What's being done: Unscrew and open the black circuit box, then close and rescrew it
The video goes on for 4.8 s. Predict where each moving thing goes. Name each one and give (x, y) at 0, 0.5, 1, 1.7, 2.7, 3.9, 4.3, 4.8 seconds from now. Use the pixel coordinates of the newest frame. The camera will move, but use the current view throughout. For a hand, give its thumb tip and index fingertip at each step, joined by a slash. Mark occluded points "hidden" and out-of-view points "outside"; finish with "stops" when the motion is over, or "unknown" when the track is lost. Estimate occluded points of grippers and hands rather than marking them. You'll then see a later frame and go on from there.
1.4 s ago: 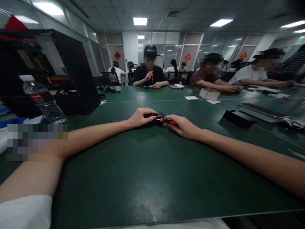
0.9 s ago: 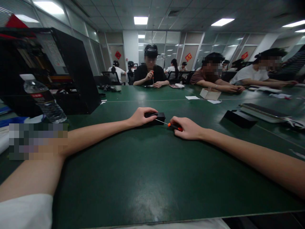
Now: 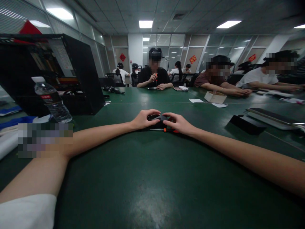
left hand: (160, 122)/(161, 115) (160, 122)/(159, 114) (160, 123)/(161, 114) (160, 124)/(161, 115) (160, 124)/(162, 115) (160, 124)/(161, 114) (158, 119)/(161, 115) (153, 118)/(161, 115)

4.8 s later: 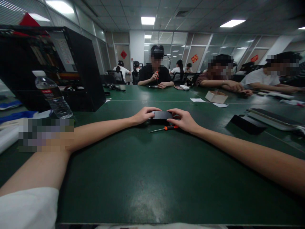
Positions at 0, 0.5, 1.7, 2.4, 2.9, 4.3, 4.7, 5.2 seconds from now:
left hand: (154, 115)/(162, 113) (154, 116)/(162, 113) (155, 116)/(161, 113) (155, 116)/(162, 113) (157, 117)/(162, 112) (157, 108)/(156, 112) stops
right hand: (167, 120)/(165, 112) (166, 121)/(165, 113) (167, 121)/(165, 113) (166, 122)/(165, 114) (166, 120)/(165, 113) (169, 114)/(172, 119) stops

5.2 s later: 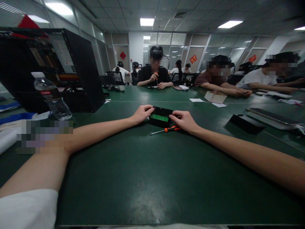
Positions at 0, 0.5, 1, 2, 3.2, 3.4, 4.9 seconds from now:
left hand: (156, 109)/(156, 112) (155, 109)/(155, 112) (155, 109)/(155, 112) (155, 112)/(155, 116) (159, 124)/(163, 109) stops

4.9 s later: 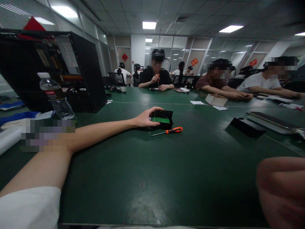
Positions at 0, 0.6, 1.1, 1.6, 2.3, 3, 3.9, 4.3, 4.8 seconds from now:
black box with green circuit board: (161, 123) (161, 123) (162, 123) (160, 123) (159, 122) (193, 115) (218, 116) (221, 115) (224, 115)
flat black box lid: (163, 114) (163, 114) (163, 114) (162, 113) (160, 114) (157, 110) (158, 113) stops
left hand: (160, 125)/(164, 110) (160, 125)/(163, 111) (161, 125)/(164, 110) (161, 123)/(164, 110) (156, 113)/(160, 110) (153, 110)/(156, 106) (154, 112)/(158, 109) stops

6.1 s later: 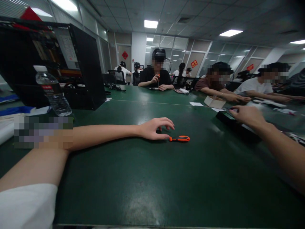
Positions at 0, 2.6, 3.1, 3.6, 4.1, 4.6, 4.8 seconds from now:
orange and black screwdriver: (173, 139) (170, 113) (179, 113) (182, 115) (186, 118) (183, 120) (183, 119)
closed black circuit box: (247, 135) (162, 132) (165, 133) (168, 141) (167, 141) (167, 141) (168, 143)
left hand: (169, 139)/(175, 133) (164, 114)/(162, 116) (169, 133)/(172, 127) (171, 144)/(176, 136) (170, 146)/(175, 138) (162, 144)/(170, 138) (159, 144)/(168, 140)
right hand: (229, 111)/(231, 110) (179, 132)/(182, 132) (181, 111)/(183, 111) unknown

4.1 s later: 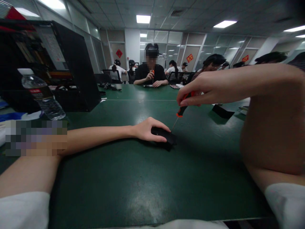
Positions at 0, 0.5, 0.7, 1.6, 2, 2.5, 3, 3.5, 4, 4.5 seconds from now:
orange and black screwdriver: (180, 113) (177, 115) (177, 114) (174, 116) (175, 120) (171, 127) stops
closed black circuit box: (164, 138) (163, 137) (164, 140) (163, 149) (164, 148) stops
left hand: (166, 142)/(171, 134) (158, 141)/(166, 135) (155, 142)/(165, 137) (141, 161)/(178, 142) (144, 159)/(178, 140) (145, 158)/(178, 140) stops
right hand: (183, 107)/(180, 108) (178, 113)/(170, 114) (177, 111)/(169, 111) (175, 112)/(166, 114) (174, 114)/(169, 116) (172, 123)/(169, 124) (175, 126)/(162, 128) (172, 126)/(161, 128) (173, 129)/(161, 130) (171, 127)/(155, 124)

